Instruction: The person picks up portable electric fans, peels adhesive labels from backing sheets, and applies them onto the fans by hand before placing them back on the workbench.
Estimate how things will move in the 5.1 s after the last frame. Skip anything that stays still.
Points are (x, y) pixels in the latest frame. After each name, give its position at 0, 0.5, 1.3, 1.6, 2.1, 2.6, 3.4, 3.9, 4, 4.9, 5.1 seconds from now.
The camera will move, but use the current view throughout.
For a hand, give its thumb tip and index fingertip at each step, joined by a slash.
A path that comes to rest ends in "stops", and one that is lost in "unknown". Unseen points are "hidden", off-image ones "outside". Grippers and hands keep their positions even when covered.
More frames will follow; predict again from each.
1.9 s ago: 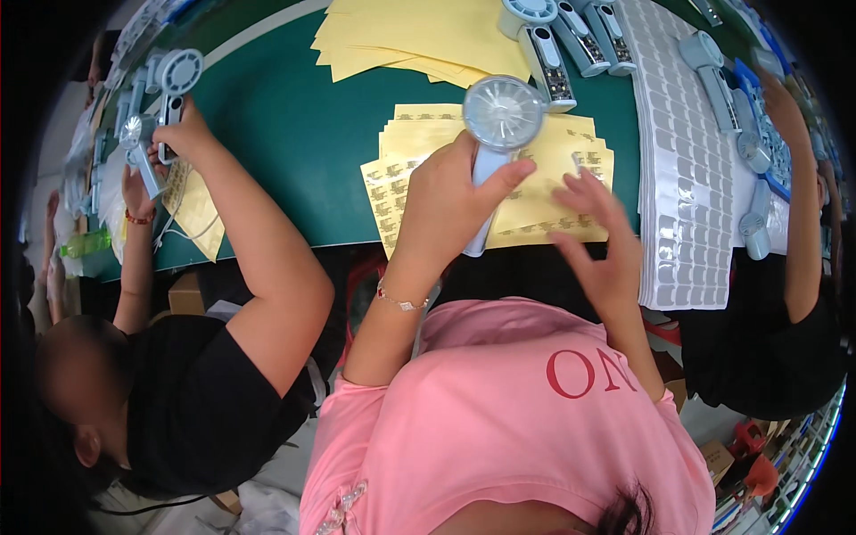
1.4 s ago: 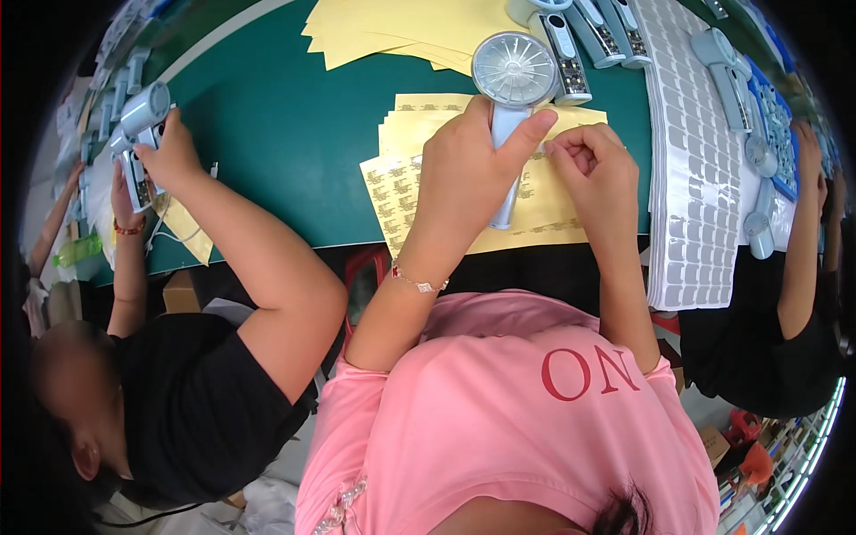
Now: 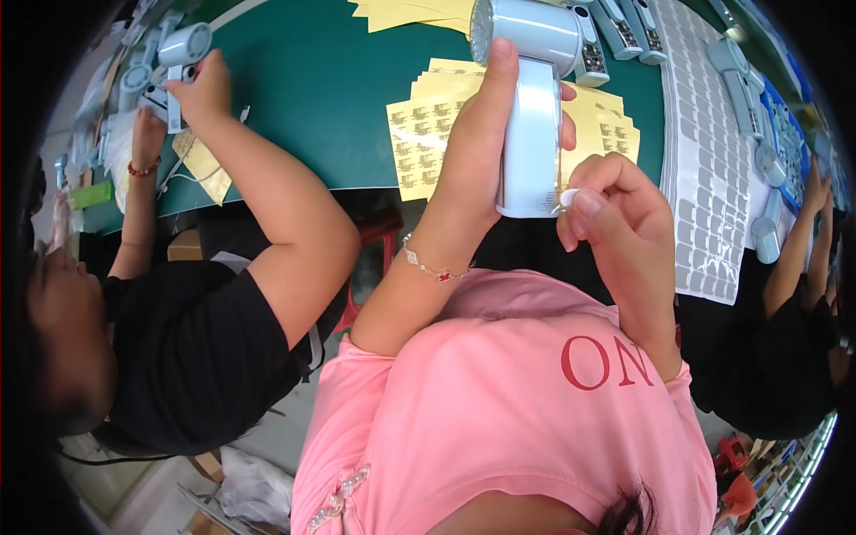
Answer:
light blue handheld fan: (531, 96) (540, 106) (532, 110) (530, 114) (525, 103) (346, 58) (367, 74) stops
light blue handheld fan: hidden hidden hidden hidden hidden outside (532, 120) (472, 94) (494, 92) (536, 88) (543, 90)
small clear printed label: (554, 203) (546, 211) (538, 210) (538, 214) (534, 203) hidden hidden hidden hidden hidden hidden
small white tape tab: (568, 197) (560, 204) (552, 205) (551, 209) hidden hidden (651, 96) (611, 120) (605, 123) (567, 115) (566, 115)
left hand: (482, 38)/(565, 86) (496, 46)/(578, 100) (478, 49)/(570, 101) (481, 56)/(568, 104) (473, 53)/(561, 100) (380, 64)/(330, 69) (520, 117)/(578, 92) (471, 72)/(495, 96) (512, 78)/(510, 100) (564, 78)/(524, 100) (572, 81)/(530, 100)
right hand: (576, 196)/(578, 193) (570, 203)/(576, 203) (564, 203)/(570, 203) (557, 208)/(571, 210) (532, 192)/(611, 80) unknown

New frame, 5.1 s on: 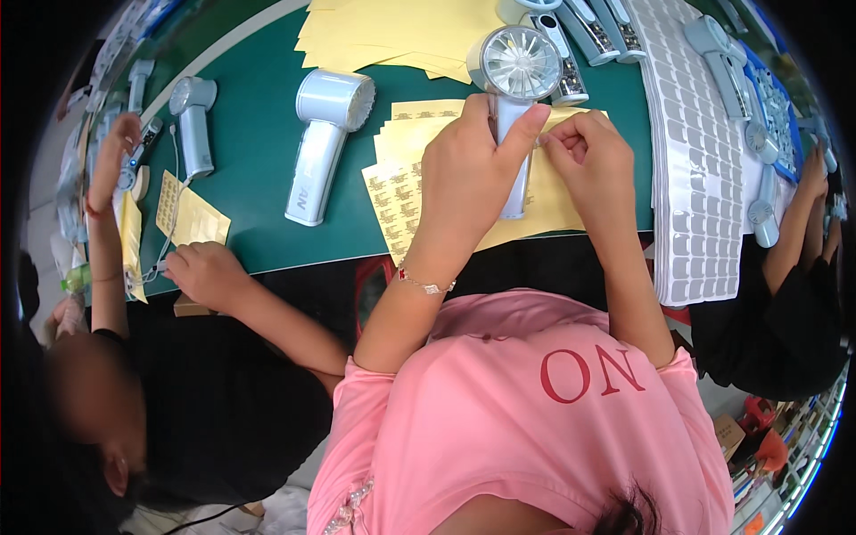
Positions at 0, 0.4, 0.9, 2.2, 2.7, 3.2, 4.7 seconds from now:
light blue handheld fan: (514, 110) (515, 104) (509, 104) (496, 98) (501, 99) (486, 102) (507, 169)
small clear printed label: hidden hidden hidden hidden (528, 152) (590, 166) (523, 283)
small white tape tab: (542, 138) hidden hidden hidden (536, 147) (602, 163) (539, 278)
left hand: (544, 110)/(501, 132) (542, 101)/(505, 124) (531, 98)/(502, 121) (517, 88)/(504, 116) (525, 92)/(500, 118) (494, 79)/(514, 102) (400, 135)/(570, 154)
right hand: (547, 139)/(558, 139) (545, 143)/(559, 144) (541, 135)/(555, 138) (536, 127)/(549, 130) (545, 150)/(556, 145) (614, 163)/(606, 161) (552, 277)/(556, 270)

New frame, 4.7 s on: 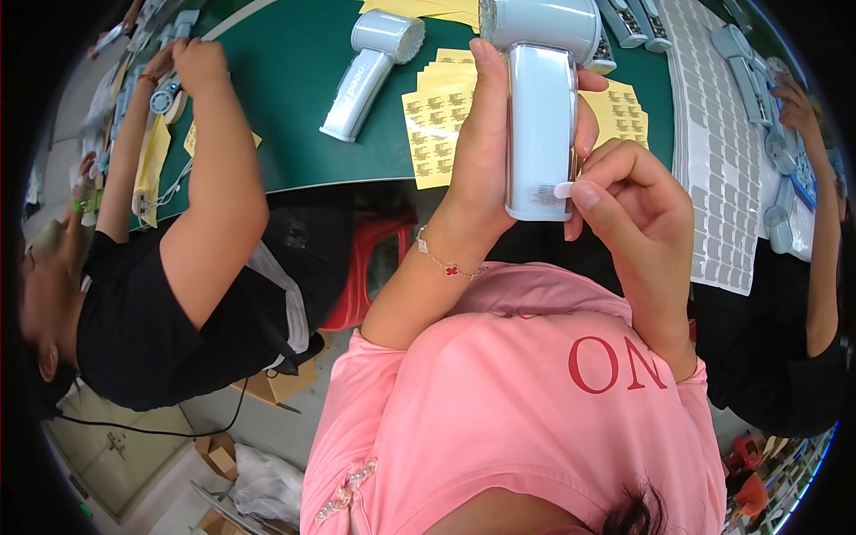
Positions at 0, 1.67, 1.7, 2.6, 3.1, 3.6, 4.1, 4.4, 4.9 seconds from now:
light blue handheld fan: (540, 91) (467, 25) (473, 25) (452, 35) stops
light blue handheld fan: hidden outside outside (539, 117) (478, 73) (482, 85) (467, 85) (427, 79) (399, 121)
small white tape tab: (564, 190) hidden hidden (635, 97) (557, 89) (550, 100) (543, 97) hidden hidden
left hand: (451, 41)/(597, 87) (488, 43)/(434, 37) (497, 44)/(439, 32) (532, 130)/(569, 97) (448, 54)/(510, 79) (484, 78)/(489, 83) (451, 78)/(479, 82) (398, 71)/(446, 83) (341, 122)/(394, 113)

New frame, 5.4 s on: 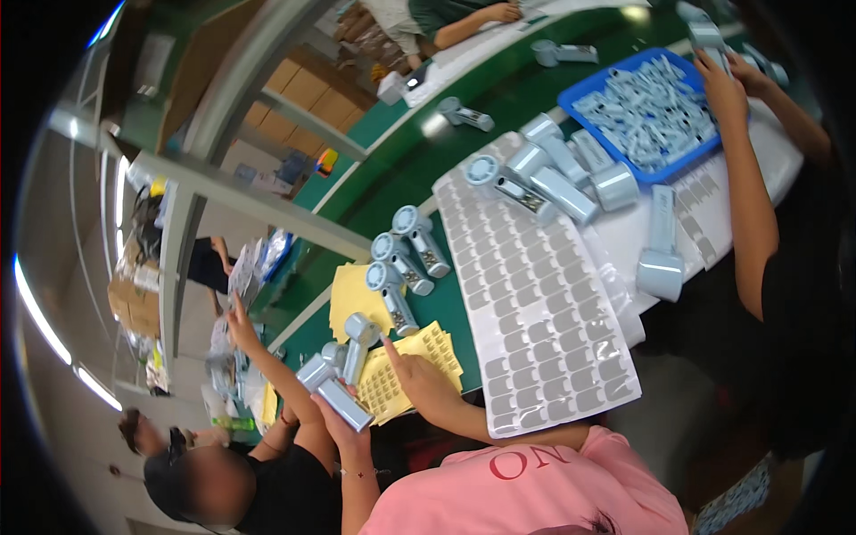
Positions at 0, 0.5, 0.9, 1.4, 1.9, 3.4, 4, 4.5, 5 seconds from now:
light blue handheld fan: (332, 389) (368, 405) (385, 414) (351, 436) (348, 407) (383, 350) (399, 353) stops
left hand: (313, 394)/(338, 380) (337, 416)/(376, 397) (347, 433)/(383, 417) (326, 438)/(364, 427) (322, 411)/(360, 406) (348, 357)/(378, 351) (375, 357)/(392, 357) (374, 356)/(397, 350) (375, 353)/(396, 350)
right hand: (408, 377)/(390, 340) (425, 369)/(408, 331) (432, 363)/(406, 333) (417, 356)/(395, 325) (411, 389)/(388, 359) (404, 351)/(407, 348) (420, 353)/(423, 349) (416, 361)/(418, 358) (418, 352)/(420, 351)

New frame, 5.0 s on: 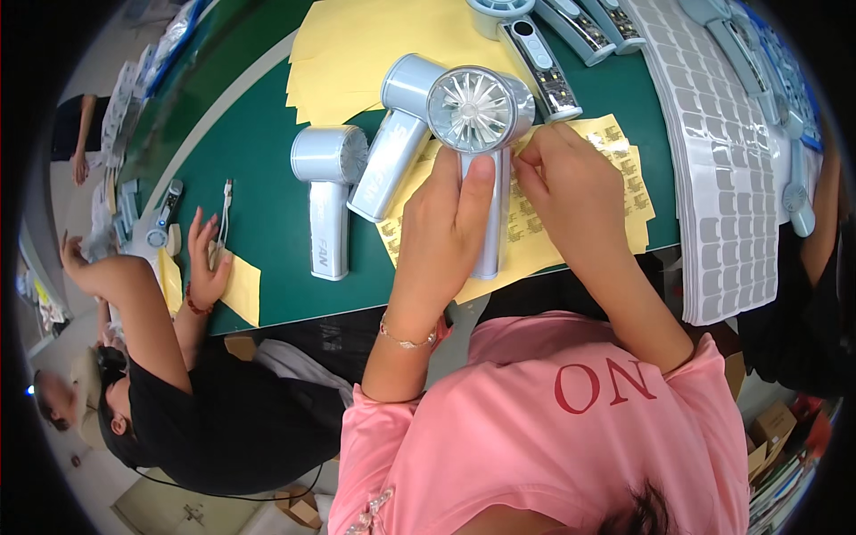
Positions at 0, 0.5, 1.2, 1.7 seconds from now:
right hand: (524, 161)/(538, 160) (536, 180)/(546, 176) (527, 174)/(541, 174) (525, 161)/(538, 163)

